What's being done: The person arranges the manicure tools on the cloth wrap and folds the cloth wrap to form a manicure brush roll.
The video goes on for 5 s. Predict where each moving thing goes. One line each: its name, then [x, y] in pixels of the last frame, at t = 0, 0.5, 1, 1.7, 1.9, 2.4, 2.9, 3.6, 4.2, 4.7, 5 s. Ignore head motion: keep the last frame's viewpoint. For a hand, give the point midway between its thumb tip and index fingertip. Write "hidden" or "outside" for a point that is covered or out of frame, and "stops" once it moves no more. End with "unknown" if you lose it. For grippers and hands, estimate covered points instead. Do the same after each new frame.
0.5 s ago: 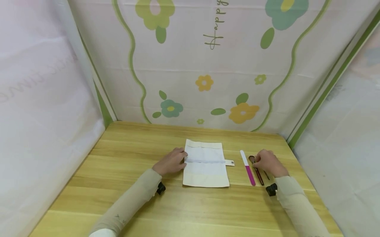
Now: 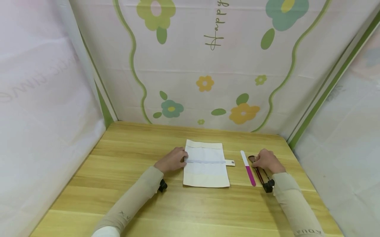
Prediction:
fluffy brush with dark red handle: [257, 170] [252, 161] [229, 152] [192, 145] [191, 146] [190, 153] [189, 159] [189, 160] [190, 163] stops
left hand: [186, 164] [186, 164] [186, 163] [185, 162] [186, 162] [185, 162] [185, 162] [185, 177] stops
right hand: [259, 166] [254, 158] [228, 150] [192, 142] [191, 142] [190, 150] [190, 156] [190, 153] [191, 156] [190, 159] [190, 159]

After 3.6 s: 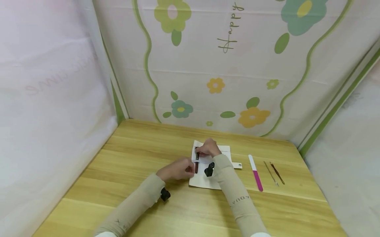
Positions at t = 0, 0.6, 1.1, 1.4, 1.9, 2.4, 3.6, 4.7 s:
fluffy brush with dark red handle: [197, 161] [198, 165] [196, 169] [195, 171] [198, 168] stops
pink and white nail file: [255, 172] [255, 172] [255, 172] [255, 172] [255, 172] [255, 172] [255, 172] [213, 141]
left hand: [193, 177] [192, 176] [192, 175] [192, 176] [193, 175] [201, 165] stops
right hand: [198, 153] [199, 156] [198, 159] [198, 160] [213, 155] [253, 157] [255, 167] [214, 134]

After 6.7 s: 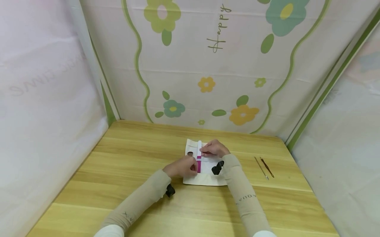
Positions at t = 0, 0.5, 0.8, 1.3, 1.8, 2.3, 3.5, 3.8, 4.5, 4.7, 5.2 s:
pink and white nail file: [199, 157] [199, 158] [199, 159] [198, 161] [199, 162] [199, 163] stops
thin metal cuticle pusher: [261, 168] [261, 168] [261, 168] [261, 168] [261, 168] [261, 168] [261, 168] [261, 168] [262, 168] [262, 168] [254, 161]
left hand: [196, 175] [195, 174] [195, 174] [195, 174] [195, 174] [195, 174] [198, 160] [201, 161] stops
right hand: [201, 152] [203, 150] [201, 146] [199, 150] [198, 151] [198, 152] [256, 162] [265, 163] [262, 166] [264, 165] [255, 157]

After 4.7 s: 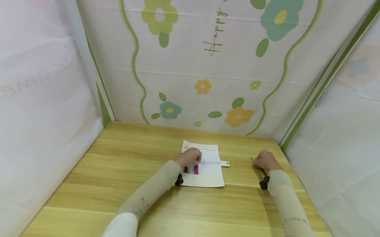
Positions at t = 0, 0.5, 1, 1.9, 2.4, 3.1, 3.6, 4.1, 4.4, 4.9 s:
thin metal cuticle pusher: [257, 169] [250, 161] [229, 156] [205, 148] [203, 153] [201, 161] [202, 161] [202, 162] [202, 163] [202, 166]
right hand: [259, 166] [251, 158] [231, 151] [208, 146] [206, 151] [203, 157] [203, 154] [202, 154] [202, 155] [202, 157]

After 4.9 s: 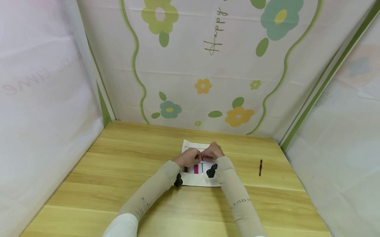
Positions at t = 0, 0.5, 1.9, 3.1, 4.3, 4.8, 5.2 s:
slim dark red nail brush: [261, 167] [261, 167] [261, 167] [213, 150] [208, 159] stops
right hand: [202, 157] [215, 154] [263, 169] [214, 148] [208, 157] [213, 154] [209, 154]

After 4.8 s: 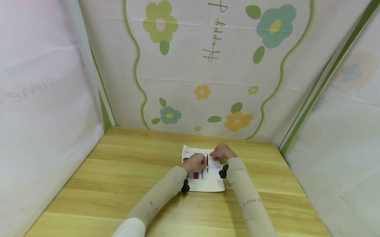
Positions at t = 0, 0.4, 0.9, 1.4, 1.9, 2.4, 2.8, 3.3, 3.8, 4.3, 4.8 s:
slim dark red nail brush: [208, 163] [208, 163] [208, 167] [209, 171] [210, 166] stops
left hand: [205, 168] [205, 168] [204, 167] [205, 167] [191, 152] [181, 147] [184, 148] [183, 150] [177, 169] [178, 185] [175, 185]
right hand: [212, 158] [209, 158] [209, 160] [208, 163] [224, 166] [230, 185] [224, 190] [228, 180] [234, 157] [221, 152] [222, 157]

